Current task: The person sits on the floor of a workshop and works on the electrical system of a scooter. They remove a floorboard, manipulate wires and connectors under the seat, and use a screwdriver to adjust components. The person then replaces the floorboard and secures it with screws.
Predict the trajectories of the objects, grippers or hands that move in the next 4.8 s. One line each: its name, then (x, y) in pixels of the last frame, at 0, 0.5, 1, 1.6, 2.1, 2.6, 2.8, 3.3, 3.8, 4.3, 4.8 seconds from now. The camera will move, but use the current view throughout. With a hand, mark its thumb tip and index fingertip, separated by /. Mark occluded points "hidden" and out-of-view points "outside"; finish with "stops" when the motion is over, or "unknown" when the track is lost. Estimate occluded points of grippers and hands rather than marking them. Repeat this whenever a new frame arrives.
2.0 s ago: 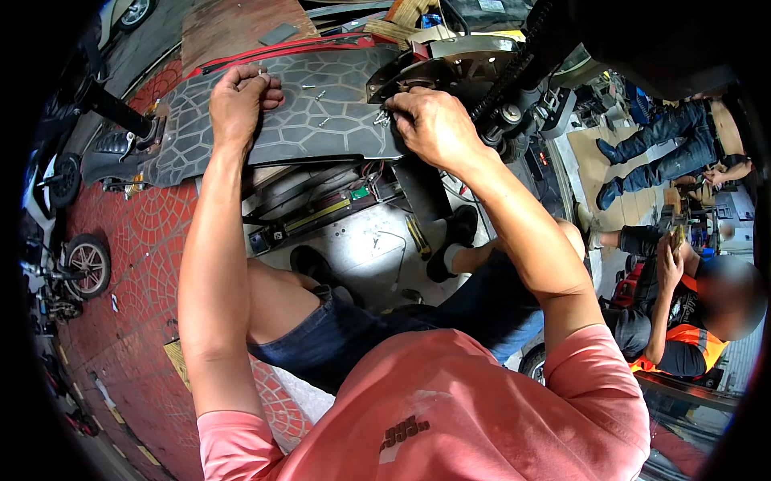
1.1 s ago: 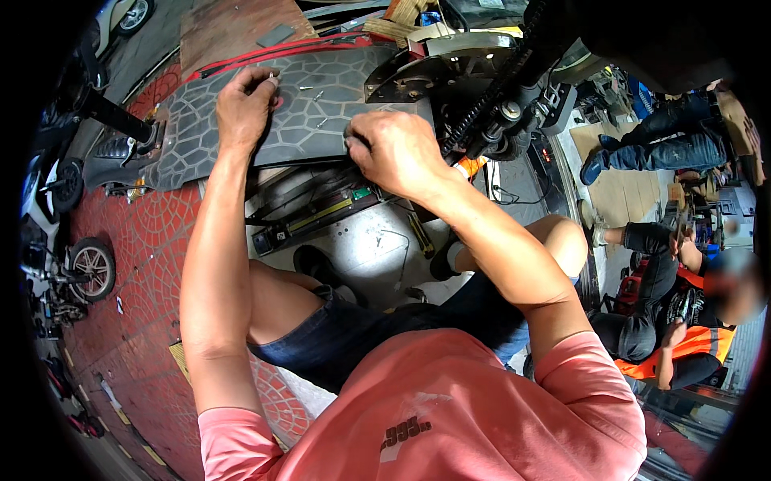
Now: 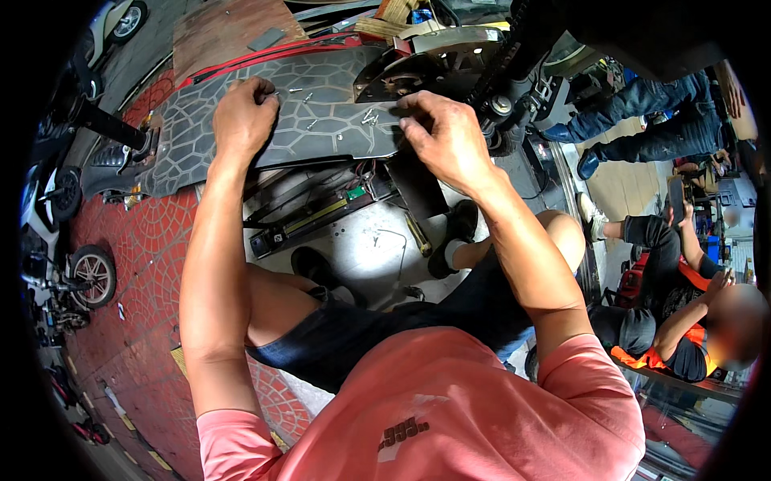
small silver screw: (267, 89) (270, 96) (269, 99) hidden hidden hidden hidden hidden hidden (374, 141) (387, 163)
left hand: (272, 96)/(267, 88) (262, 94)/(260, 86) (256, 93)/(258, 88) (283, 107)/(281, 102) (312, 126)/(303, 124) (305, 130)/(300, 125) (304, 129)/(299, 126) (308, 121)/(296, 119) (311, 116)/(311, 116) (364, 144)/(365, 142) (386, 168)/(381, 164)
right hand: (409, 120)/(406, 102) (378, 127)/(385, 112) (380, 131)/(391, 117) (378, 132)/(389, 125) (380, 131)/(387, 124) (391, 137)/(389, 128) (393, 142)/(389, 131) (384, 136)/(383, 124) (387, 134)/(385, 121) (386, 146)/(387, 137) (396, 177)/(398, 171)

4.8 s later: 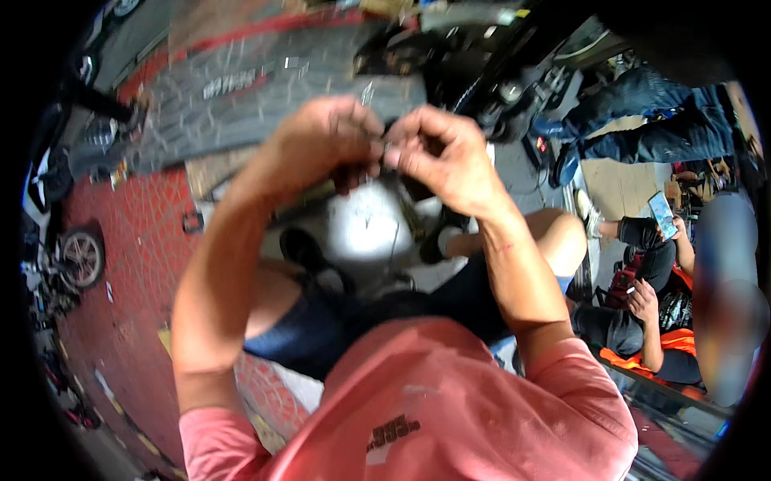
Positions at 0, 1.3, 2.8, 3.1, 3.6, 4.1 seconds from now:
small silver screw: (384, 142) hidden (310, 47) (252, 49) hidden hidden
left hand: (382, 147)/(377, 143) (325, 86)/(323, 83) (293, 42)/(309, 49) (235, 49)/(249, 44) (279, 73)/(295, 72) (376, 80)/(386, 84)
right hand: (393, 157)/(395, 151) (362, 233)/(364, 226) (312, 59)/(318, 41) (363, 85)/(363, 68) (389, 97)/(391, 90) (391, 89)/(396, 78)

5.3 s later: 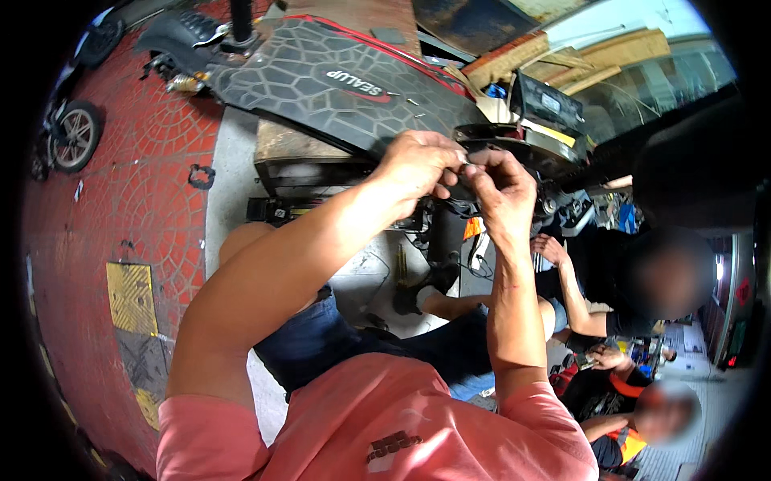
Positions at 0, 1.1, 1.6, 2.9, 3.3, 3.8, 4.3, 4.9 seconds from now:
left hand: (461, 155)/(462, 156) (457, 163)/(462, 169) (414, 93)/(412, 97) (391, 93)/(388, 77) (389, 92)/(384, 83) (385, 79)/(377, 75) (359, 60)/(360, 63) (376, 69)/(380, 69)
right hand: (471, 169)/(473, 162) (465, 174)/(471, 172) (415, 250)/(413, 245) (383, 257)/(386, 256) (438, 164)/(446, 155) (419, 114)/(422, 110) (404, 113)/(409, 109) (428, 97)/(423, 88)

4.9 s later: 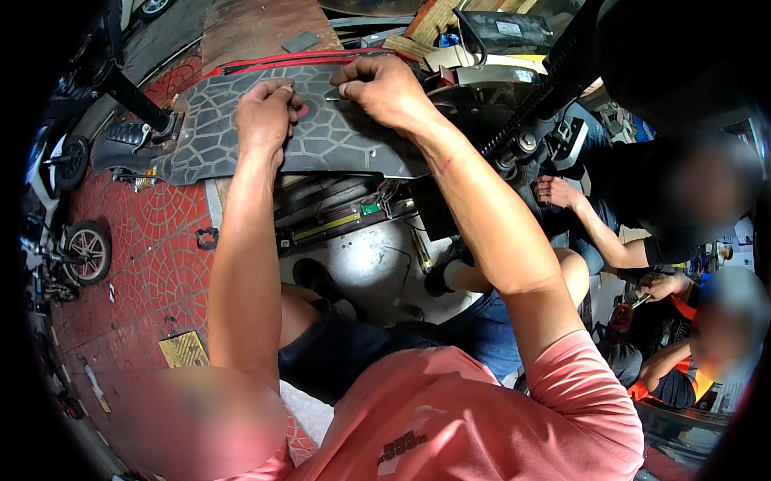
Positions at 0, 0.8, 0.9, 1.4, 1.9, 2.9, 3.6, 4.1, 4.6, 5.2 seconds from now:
small silver screw: (333, 99) (383, 172) (390, 183) (427, 241) (393, 290) hidden hidden hidden hidden hidden
small silver screw: hidden (406, 122) (419, 130) (444, 240) (403, 296) (406, 290) (409, 284) (411, 280) (408, 280) (402, 284)
left hand: (288, 87)/(294, 84) (334, 97)/(330, 89) (329, 91)/(322, 85) (436, 247)/(433, 248) (400, 307)/(401, 305) (385, 277)/(393, 275) (412, 279)/(419, 271) (403, 279)/(407, 285) (401, 279)/(406, 288) (395, 283)/(396, 289)
right hand: (345, 88)/(340, 81) (414, 128)/(408, 123) (430, 135)/(424, 129) (453, 245)/(444, 233) (410, 305)/(410, 302) (412, 291)/(410, 290) (416, 292)/(417, 292) (418, 284)/(419, 281) (415, 286)/(421, 285) (410, 288)/(410, 285)

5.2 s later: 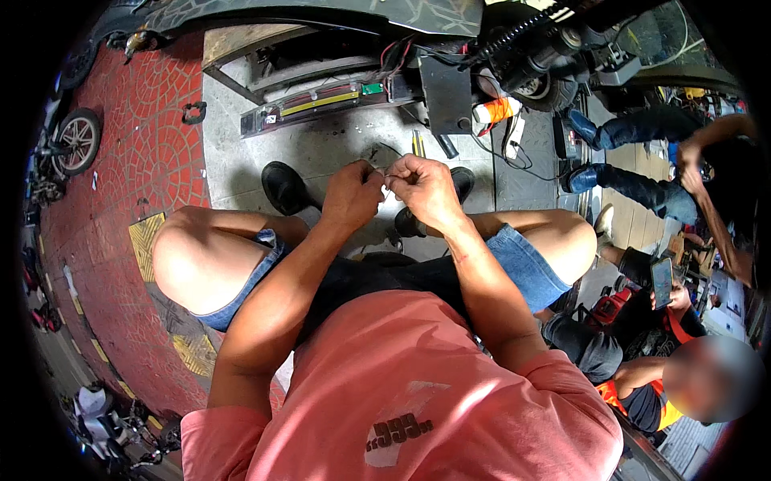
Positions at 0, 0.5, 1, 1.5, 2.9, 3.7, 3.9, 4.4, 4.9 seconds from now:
small silver screw: (385, 177) (377, 174) (369, 171) hidden hidden hidden hidden hidden hidden
left hand: (378, 173)/(377, 182) (363, 168)/(369, 176) (364, 167)/(368, 174) (379, 169)/(366, 161) outside (331, 139)/(324, 144) (334, 139)/(327, 141) (368, 172)/(367, 175) (380, 163)/(380, 171)
right hand: (394, 182)/(395, 179) (374, 179)/(376, 176) (376, 176)/(378, 170) (393, 133)/(394, 131) (530, 131)/(524, 127) (631, 102)/(626, 98) (621, 95)/(618, 96) (622, 78)/(612, 76) (616, 87)/(609, 89)

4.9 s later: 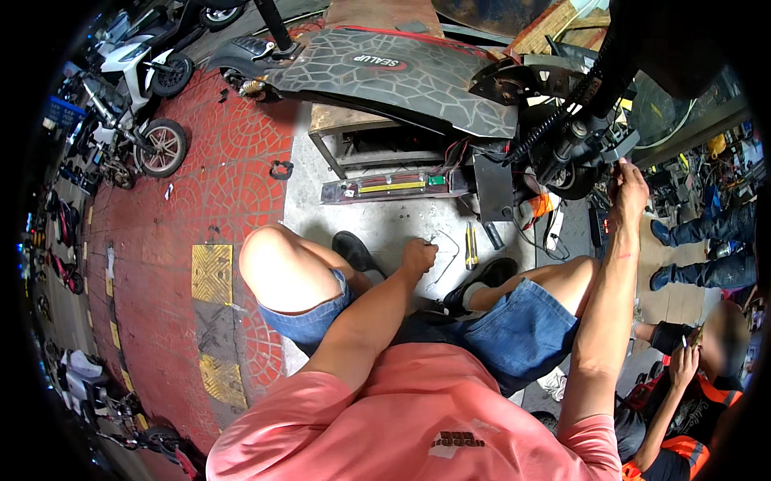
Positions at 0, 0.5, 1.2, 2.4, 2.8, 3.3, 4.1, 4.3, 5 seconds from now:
left hand: (434, 247)/(433, 255) (428, 248)/(429, 255) (458, 225)/(462, 225) (323, 146)/(341, 135) (321, 146)/(340, 135) (352, 138)/(369, 135) (485, 116)/(471, 96) (467, 93)/(451, 65) (457, 100)/(442, 70)
right hand: (623, 161)/(618, 164) (619, 157)/(613, 162) (671, 130)/(668, 127) (695, 63)/(689, 64) (693, 62)/(688, 64) (686, 71)/(678, 71) (610, 69)/(611, 67) (598, 53)/(604, 54) (599, 54)/(604, 60)

